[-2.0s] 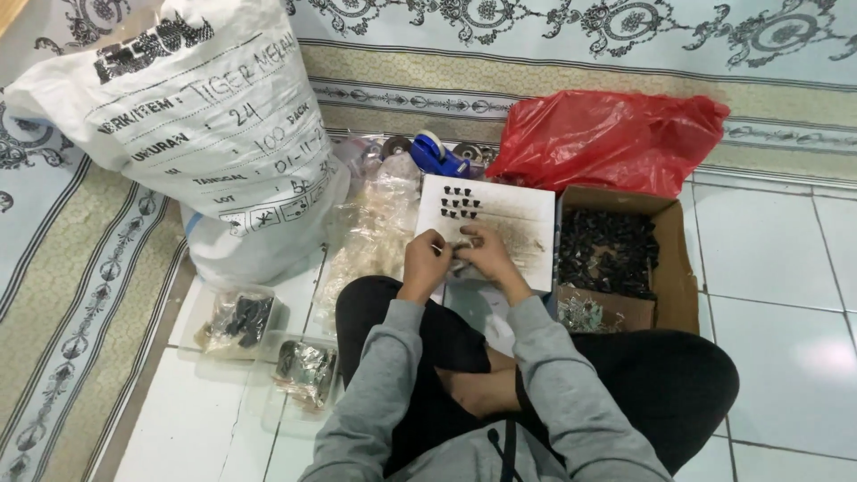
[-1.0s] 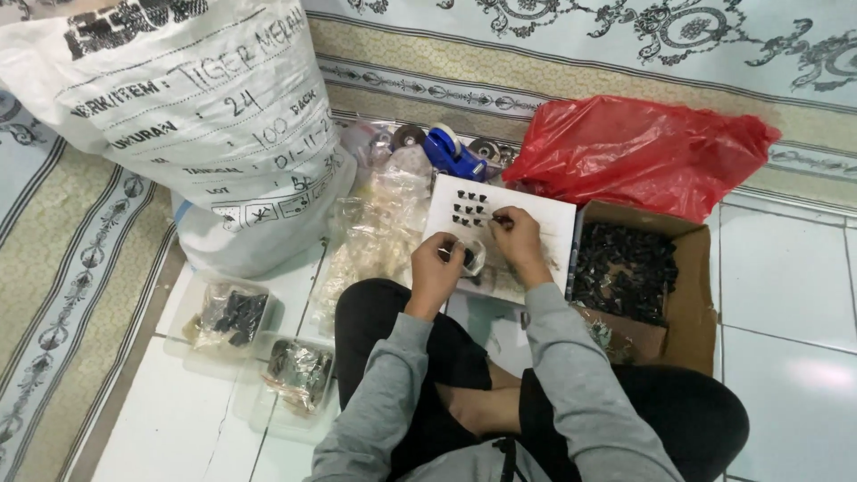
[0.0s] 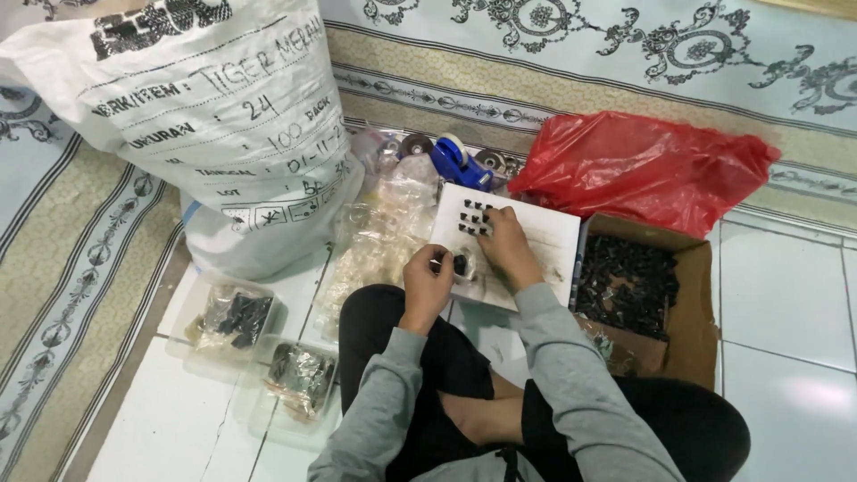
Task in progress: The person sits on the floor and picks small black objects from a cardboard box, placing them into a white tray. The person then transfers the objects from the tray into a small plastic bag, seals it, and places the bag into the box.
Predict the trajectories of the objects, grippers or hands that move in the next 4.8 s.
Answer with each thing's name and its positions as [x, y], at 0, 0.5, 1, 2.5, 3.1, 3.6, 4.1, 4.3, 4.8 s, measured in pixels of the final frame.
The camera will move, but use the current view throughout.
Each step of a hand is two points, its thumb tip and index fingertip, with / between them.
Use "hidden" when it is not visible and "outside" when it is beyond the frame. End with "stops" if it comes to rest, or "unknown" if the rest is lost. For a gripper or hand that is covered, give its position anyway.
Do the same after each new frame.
small clear plastic bag: [461, 265] [462, 262] [452, 264] [439, 265] [443, 259] [434, 263] [432, 259] [435, 261] [454, 261]
bunch of small black clips: [485, 224] [484, 248] hidden hidden hidden hidden hidden hidden hidden
bunch of small black clips: [474, 218] [474, 218] [474, 218] [474, 221] [452, 254] hidden hidden hidden hidden
bunch of small black clips: [465, 216] [465, 216] [465, 216] [465, 216] [465, 216] [465, 216] [470, 227] [455, 253] hidden
left hand: [448, 255]/[449, 255] [451, 249]/[452, 248] [441, 254]/[443, 252] [423, 254]/[426, 253] [432, 246]/[436, 246] [419, 251]/[423, 250] [415, 246]/[420, 247] [424, 247]/[427, 247] [444, 259]/[443, 252]
right hand: [483, 237]/[485, 213] [480, 253]/[481, 240] [494, 215]/[496, 199] [462, 240]/[480, 206] [450, 261]/[445, 245] [459, 236]/[472, 208] [456, 234]/[457, 224] [438, 260]/[440, 247] [447, 264]/[455, 255]

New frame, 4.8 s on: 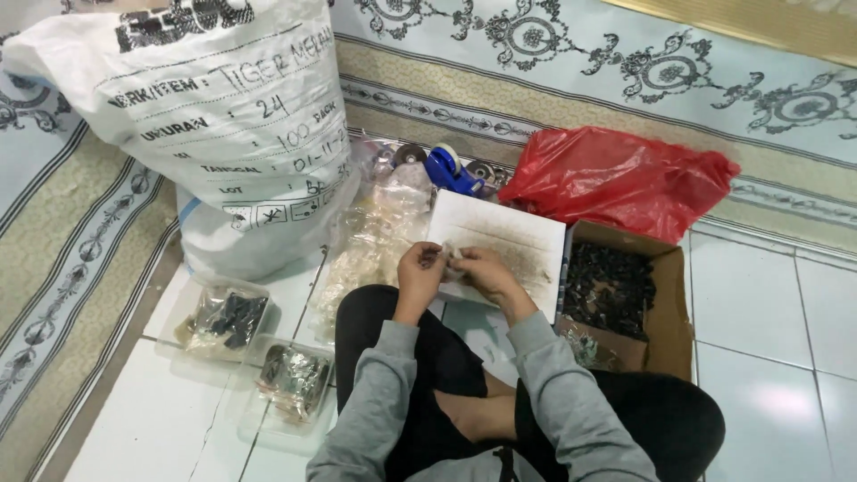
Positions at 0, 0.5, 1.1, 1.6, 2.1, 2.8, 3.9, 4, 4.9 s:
small clear plastic bag: [450, 260] [488, 269] [504, 277] [518, 292] [525, 217] [507, 253] [499, 258] [499, 259] [509, 252]
left hand: [441, 257]/[440, 251] [487, 269]/[479, 265] [493, 280]/[488, 270] [511, 286]/[509, 275] [516, 213]/[517, 201] [511, 258]/[515, 225] [504, 231]/[500, 224] [502, 227]/[496, 219] [498, 267]/[505, 240]
right hand: [443, 263]/[449, 255] [491, 270]/[494, 257] [515, 279]/[514, 265] [526, 284]/[524, 276] [538, 216]/[531, 203] [505, 299]/[497, 292] [507, 240]/[512, 229] [506, 241]/[510, 230] [510, 266]/[521, 240]

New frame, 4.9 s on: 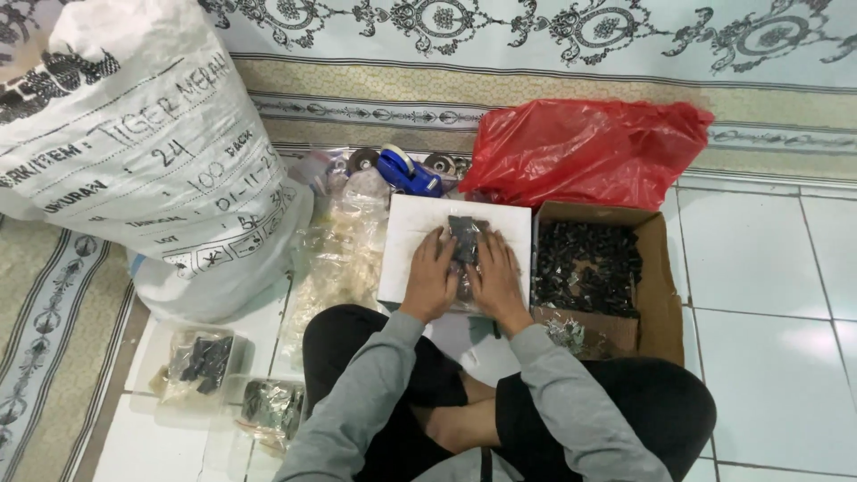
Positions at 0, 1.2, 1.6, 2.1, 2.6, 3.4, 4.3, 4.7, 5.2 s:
left hand: [453, 268]/[457, 239] [450, 303]/[453, 299] [451, 309]/[459, 306] [454, 337]/[461, 295] [453, 313]/[456, 313] [454, 313]/[457, 303] [464, 283]/[460, 262] [491, 299]/[475, 267] [489, 299]/[473, 264]
right hand: [468, 265]/[476, 234] [488, 306]/[484, 297] [489, 308]/[489, 309] [488, 329]/[480, 304] [493, 314]/[482, 306] [482, 310]/[479, 291] [483, 265]/[486, 271] [480, 223]/[485, 219] [417, 170]/[421, 169]

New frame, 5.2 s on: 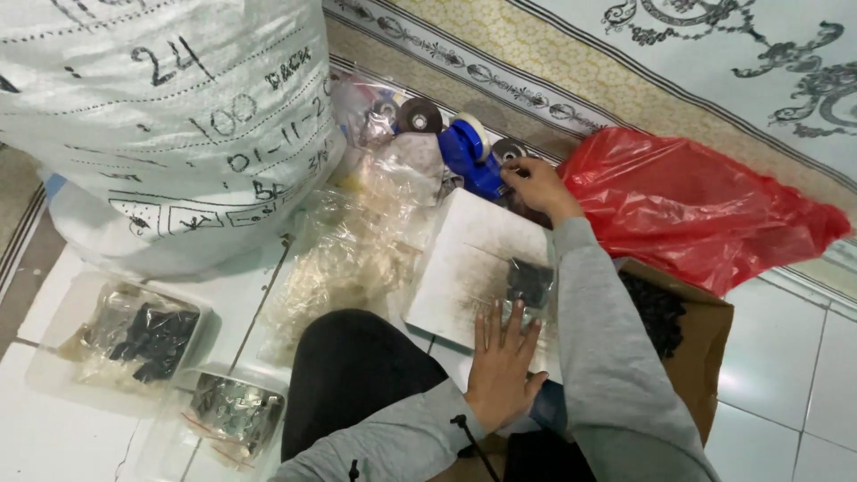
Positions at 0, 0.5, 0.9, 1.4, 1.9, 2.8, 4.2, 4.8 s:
small clear plastic bag: [529, 285] [529, 284] [525, 284] [529, 284] [525, 284] [520, 297] [531, 330] [516, 313]
left hand: [548, 372]/[540, 321] [547, 374]/[537, 320] [542, 376]/[537, 320] [543, 374]/[538, 318] [540, 374]/[538, 320] [536, 376]/[531, 329] [518, 308]/[526, 304] [502, 316]/[481, 273]
right hand: [502, 170]/[502, 167] [509, 164]/[510, 172] [511, 179]/[518, 189] [511, 190]/[512, 192] [507, 194]/[505, 197] [536, 311]/[519, 279] [560, 319]/[550, 301] [551, 304]/[577, 288]

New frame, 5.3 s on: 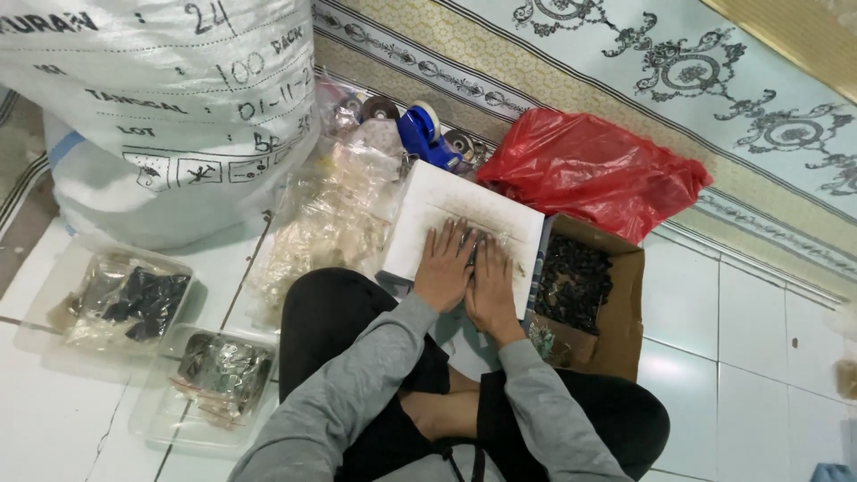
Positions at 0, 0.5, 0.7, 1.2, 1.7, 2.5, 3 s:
small clear plastic bag: [473, 250] [471, 242] [474, 248] [318, 259] [104, 303] [122, 296] [122, 296]
left hand: [473, 265]/[476, 231] [463, 251]/[448, 231] [458, 254]/[456, 241] [300, 280]/[268, 253] [64, 323]/[9, 312] [254, 422]/[242, 398] [394, 466]/[387, 428]
right hand: [471, 278]/[480, 242] [478, 251]/[497, 237] [479, 248]/[492, 237] [336, 252]/[342, 223] [145, 298]/[136, 258] [398, 356]/[402, 330] [490, 369]/[496, 365]

